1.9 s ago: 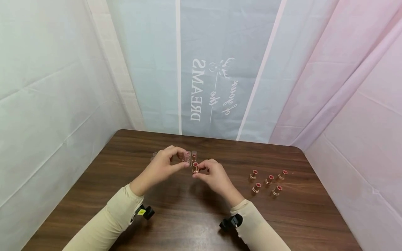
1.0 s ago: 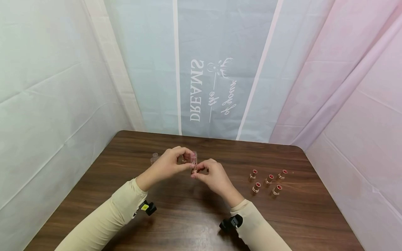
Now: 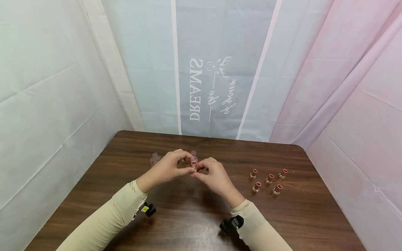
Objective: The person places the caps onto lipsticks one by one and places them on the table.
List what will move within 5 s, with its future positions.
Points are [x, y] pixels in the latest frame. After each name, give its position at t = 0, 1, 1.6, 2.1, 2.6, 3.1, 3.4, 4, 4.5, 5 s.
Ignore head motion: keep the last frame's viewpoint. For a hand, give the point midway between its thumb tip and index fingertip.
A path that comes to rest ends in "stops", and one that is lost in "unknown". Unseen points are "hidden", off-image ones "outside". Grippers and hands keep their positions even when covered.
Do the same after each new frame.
red lipstick in gold tube: [194, 167] [193, 167] [200, 160] [202, 150] [201, 157] stops
clear lipstick cap: [194, 162] [193, 162] [201, 155] [203, 146] [202, 153] stops
left hand: [196, 169] [187, 167] [173, 156] [162, 151] [151, 151] [149, 161] [152, 164] [154, 165] [154, 165] [152, 161]
right hand: [195, 175] [194, 176] [201, 167] [204, 155] [203, 162] [203, 163] [204, 164] [209, 155] [223, 157] [247, 167]

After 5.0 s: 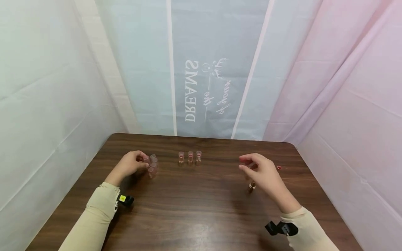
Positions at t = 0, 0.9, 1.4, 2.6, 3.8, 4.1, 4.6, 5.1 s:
red lipstick in gold tube: [273, 185] [273, 185] [273, 186] [274, 172] [206, 160] [198, 166] [192, 170] [192, 170]
clear lipstick cap: [150, 165] [155, 159] [164, 165] [175, 162] [183, 164] [186, 161] [191, 157] [191, 159]
left hand: [149, 163] [158, 162] [168, 168] [179, 168] [187, 171] [190, 166] [195, 162] [195, 165]
right hand: [244, 165] [277, 176] [277, 191] [274, 179] [207, 168] [199, 175] [193, 177] [193, 177]

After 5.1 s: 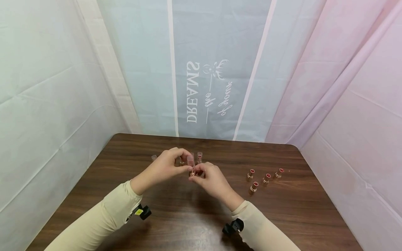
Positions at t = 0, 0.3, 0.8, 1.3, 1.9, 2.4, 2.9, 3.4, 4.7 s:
red lipstick in gold tube: [192, 172] [193, 171] [194, 170] [194, 169] [200, 158] [208, 148] [209, 156] [208, 159] [208, 159]
clear lipstick cap: [190, 161] [191, 163] [193, 164] [194, 166] [201, 153] [209, 144] [209, 152] [209, 155] [208, 156]
left hand: [194, 167] [194, 169] [196, 170] [196, 173] [191, 166] [179, 172] [174, 174] [171, 174] [159, 170]
right hand: [192, 179] [193, 177] [194, 177] [195, 178] [201, 164] [209, 153] [210, 160] [210, 163] [223, 147]

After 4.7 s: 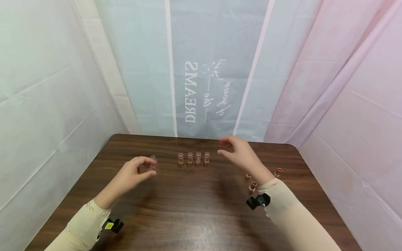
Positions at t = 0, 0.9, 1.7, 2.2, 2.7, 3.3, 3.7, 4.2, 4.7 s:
red lipstick in gold tube: [252, 186] [252, 186] [252, 186] [252, 186] [252, 186] [253, 186] [253, 185] [245, 170] [213, 163]
clear lipstick cap: hidden [151, 171] [151, 171] [150, 171] [151, 168] [156, 164] [162, 165] [167, 165] [175, 164]
left hand: [158, 170] [155, 176] [153, 174] [154, 176] [152, 173] [161, 170] [167, 171] [173, 170] [180, 170]
right hand: [222, 147] [252, 176] [260, 182] [262, 184] [257, 186] [256, 193] [256, 192] [246, 176] [215, 170]

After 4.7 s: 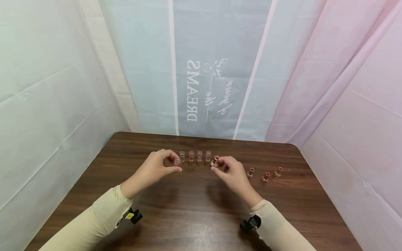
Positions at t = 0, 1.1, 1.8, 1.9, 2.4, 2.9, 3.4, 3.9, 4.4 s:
red lipstick in gold tube: [215, 161] [187, 176] [185, 174] [184, 174] [184, 174] [185, 174] [184, 173] [184, 162] [180, 162]
clear lipstick cap: [177, 162] [185, 164] [183, 168] [183, 168] [183, 168] [183, 169] [182, 168] [184, 158] [180, 158]
left hand: [182, 168] [188, 169] [187, 174] [187, 174] [187, 175] [186, 176] [185, 174] [173, 167] [166, 167]
right hand: [216, 169] [188, 180] [186, 179] [186, 179] [185, 181] [185, 181] [184, 179] [184, 169] [182, 168]

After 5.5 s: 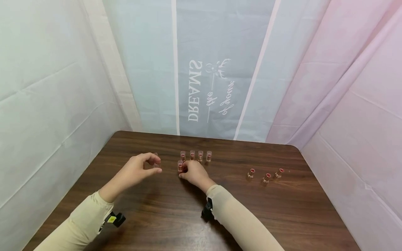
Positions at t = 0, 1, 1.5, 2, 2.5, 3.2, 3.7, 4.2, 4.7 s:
red lipstick in gold tube: [280, 173] [280, 173] [280, 173] [280, 173] [280, 173] [280, 173] [280, 174] [279, 173] [278, 158]
clear lipstick cap: hidden [156, 165] [156, 165] [156, 165] [154, 164] [151, 161] [158, 157] [166, 159] [170, 157]
left hand: [163, 168] [157, 167] [157, 168] [157, 167] [158, 168] [153, 165] [162, 162] [170, 164] [174, 161]
right hand: [183, 175] [232, 161] [253, 172] [274, 168] [288, 168] [291, 174] [283, 179] [281, 179] [279, 164]

